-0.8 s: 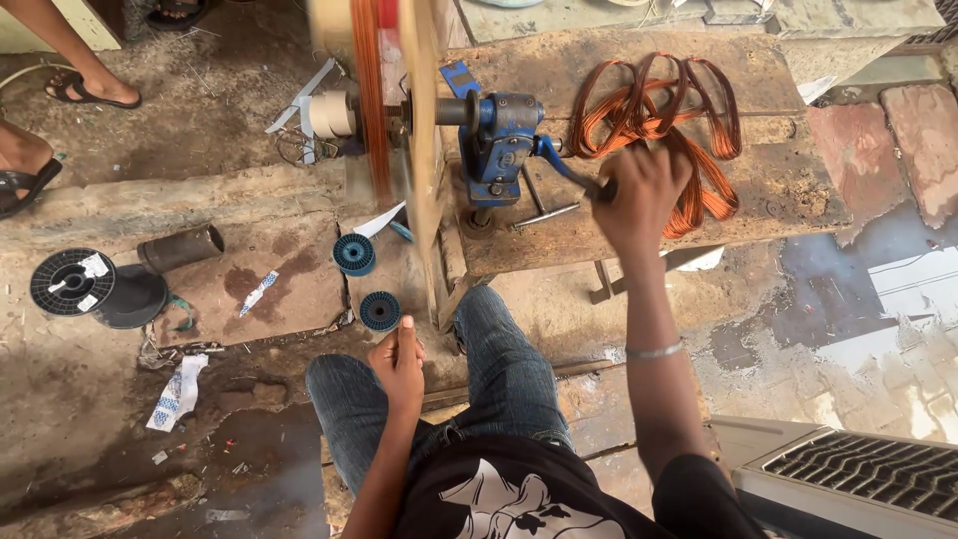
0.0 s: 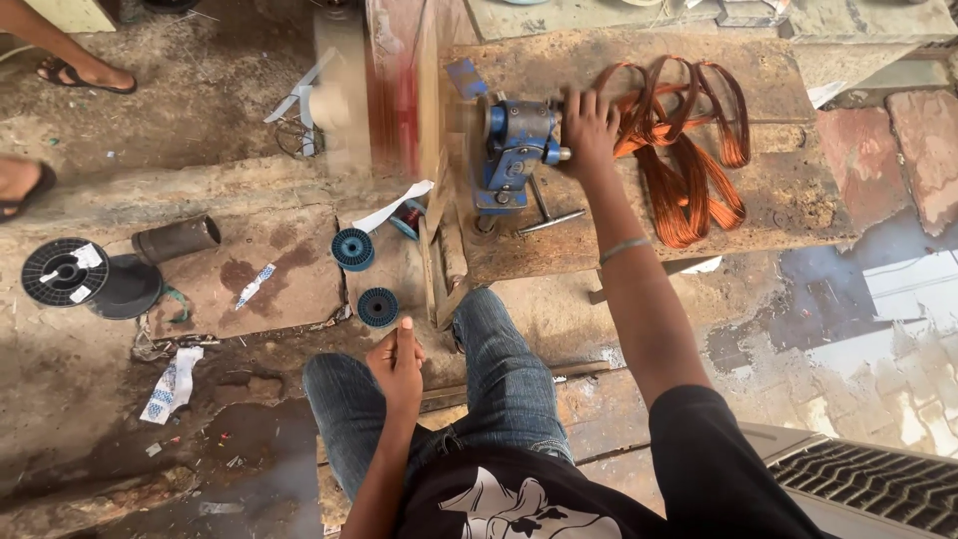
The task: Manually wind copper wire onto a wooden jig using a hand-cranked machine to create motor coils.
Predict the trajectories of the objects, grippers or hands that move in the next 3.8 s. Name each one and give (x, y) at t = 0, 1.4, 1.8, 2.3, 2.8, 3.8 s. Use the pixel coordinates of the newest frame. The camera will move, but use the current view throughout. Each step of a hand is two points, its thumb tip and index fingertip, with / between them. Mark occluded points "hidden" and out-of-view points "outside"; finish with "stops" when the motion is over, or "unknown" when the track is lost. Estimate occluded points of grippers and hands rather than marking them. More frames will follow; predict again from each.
blue hand crank of winding machine: (564, 132) (559, 105) (558, 168) (567, 195) (575, 123) (553, 200)
right hand: (554, 163)/(572, 88) (570, 113)/(586, 44) (530, 192)/(557, 168) (585, 208)/(595, 216) (588, 63)/(605, 59) (547, 231)/(567, 221)

